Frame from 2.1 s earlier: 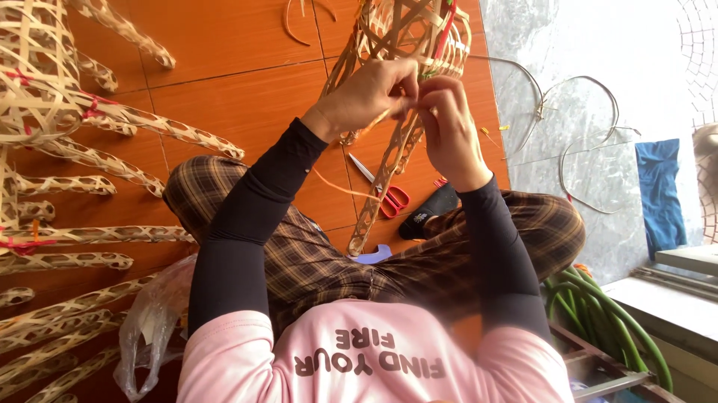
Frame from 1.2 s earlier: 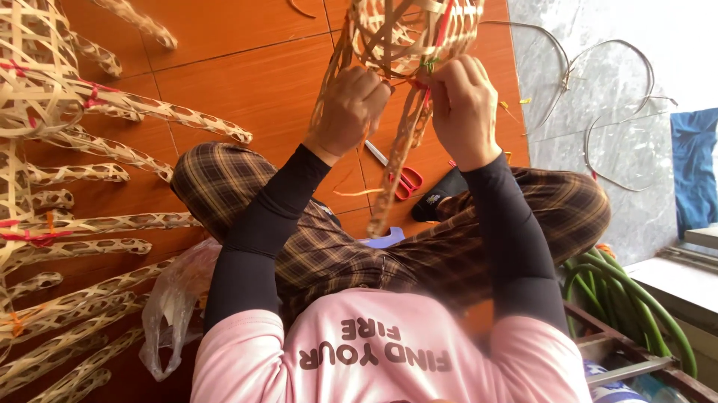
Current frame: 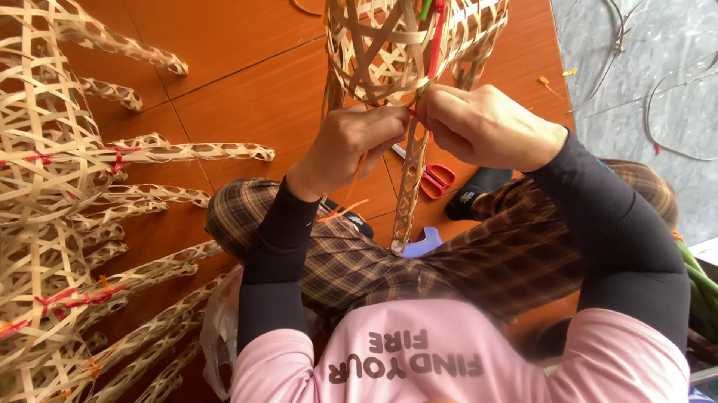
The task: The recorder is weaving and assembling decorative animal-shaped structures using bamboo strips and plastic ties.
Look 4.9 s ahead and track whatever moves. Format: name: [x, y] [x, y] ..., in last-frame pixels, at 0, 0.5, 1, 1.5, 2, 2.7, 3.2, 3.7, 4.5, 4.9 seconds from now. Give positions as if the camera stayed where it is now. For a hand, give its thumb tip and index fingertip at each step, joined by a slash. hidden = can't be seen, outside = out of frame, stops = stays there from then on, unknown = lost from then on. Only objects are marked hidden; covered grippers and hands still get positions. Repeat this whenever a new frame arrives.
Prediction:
woven bamboo animal frame: [406, 43] [403, 34] [407, 28] [410, 29] [419, 36] [413, 45] [396, 40] [378, 41] [421, 65] [393, 81]
orange plastic tie: [356, 179] [351, 169] [427, 95] [467, 84] [447, 80] [423, 100] [415, 95] [458, 93] hidden hidden
left hand: [398, 138]/[404, 130] [396, 118]/[388, 118] [405, 104]/[403, 95] [408, 95]/[411, 83] [409, 103]/[393, 89] [399, 116]/[398, 101] [354, 91]/[326, 94] [365, 112]/[354, 95] [363, 64]/[345, 44] unknown
right hand: [431, 129]/[437, 118] [434, 131]/[436, 125] [447, 121]/[431, 132] [426, 114]/[414, 98] [420, 100]/[417, 94] [417, 105]/[414, 98] [407, 138]/[412, 133] [426, 149]/[428, 138] [404, 78]/[396, 45] [418, 80]/[409, 59]

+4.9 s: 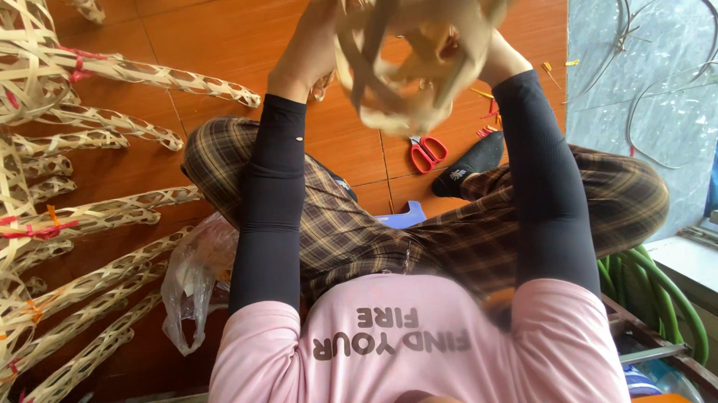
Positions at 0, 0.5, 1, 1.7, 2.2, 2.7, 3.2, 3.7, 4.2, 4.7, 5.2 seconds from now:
woven bamboo animal frame: [413, 45] [414, 18] outside outside outside outside outside outside outside outside outside
red-handled scissors: [420, 146] [420, 146] [420, 146] [414, 145] [430, 161] [524, 110] [514, 73] [407, 157] [383, 179] stops
orange plastic tie: hidden hidden hidden hidden [403, 125] [436, 67] [437, 100] [361, 196] hidden hidden hidden
right hand: [432, 50]/[427, 23] [427, 90]/[432, 95] [370, 144]/[374, 150] [413, 148]/[423, 145] [434, 170]/[445, 173] [504, 122]/[519, 106] [470, 97]/[504, 81] [400, 167]/[409, 159] [383, 120]/[382, 121] [434, 51]/[437, 42] [362, 69]/[381, 29]

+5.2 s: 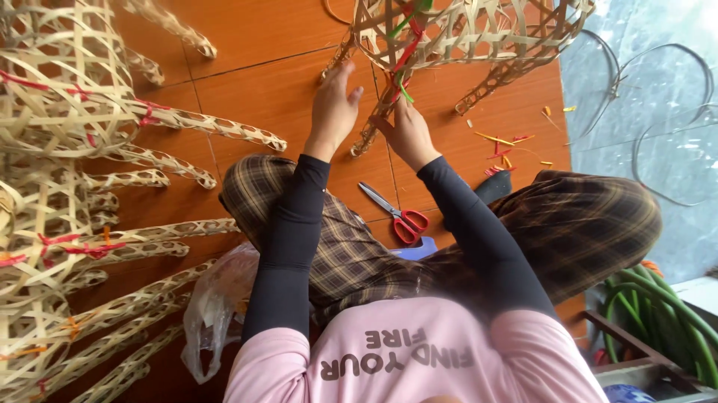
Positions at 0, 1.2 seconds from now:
woven bamboo animal frame: [454, 28] [439, 39]
left hand: [360, 86]/[348, 58] [380, 97]/[375, 84]
right hand: [375, 120]/[391, 88] [415, 112]/[420, 115]

